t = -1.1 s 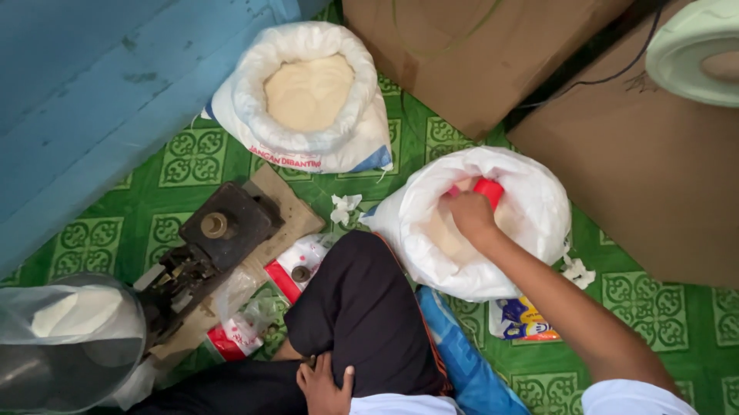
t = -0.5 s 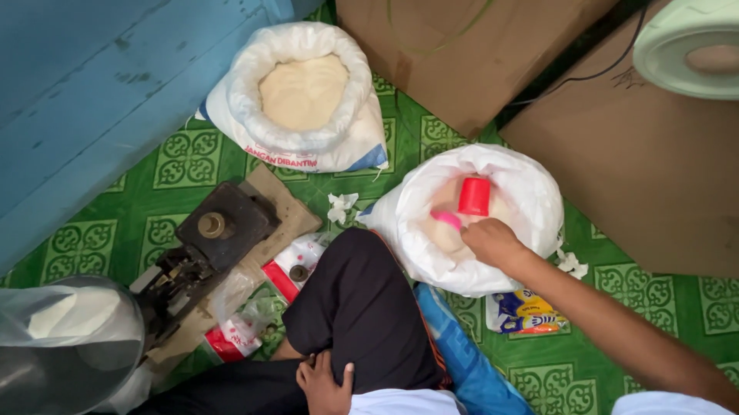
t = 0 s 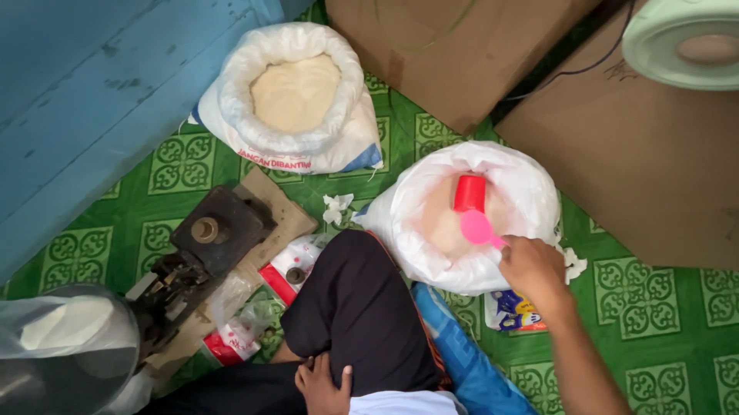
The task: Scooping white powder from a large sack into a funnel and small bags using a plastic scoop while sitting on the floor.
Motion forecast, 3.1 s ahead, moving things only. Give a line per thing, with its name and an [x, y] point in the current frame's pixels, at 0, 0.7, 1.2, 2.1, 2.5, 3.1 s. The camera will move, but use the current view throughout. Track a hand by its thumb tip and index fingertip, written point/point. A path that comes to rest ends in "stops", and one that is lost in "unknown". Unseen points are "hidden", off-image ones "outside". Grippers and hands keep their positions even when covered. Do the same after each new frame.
pink plastic scoop: [484, 232] [457, 224] [468, 238] [468, 244] [480, 236] [478, 226]
right hand: [510, 249]/[503, 238] [468, 223]/[469, 239] [497, 261]/[491, 255] [501, 269]/[488, 271] [497, 269]/[498, 259] [498, 258]/[498, 251]

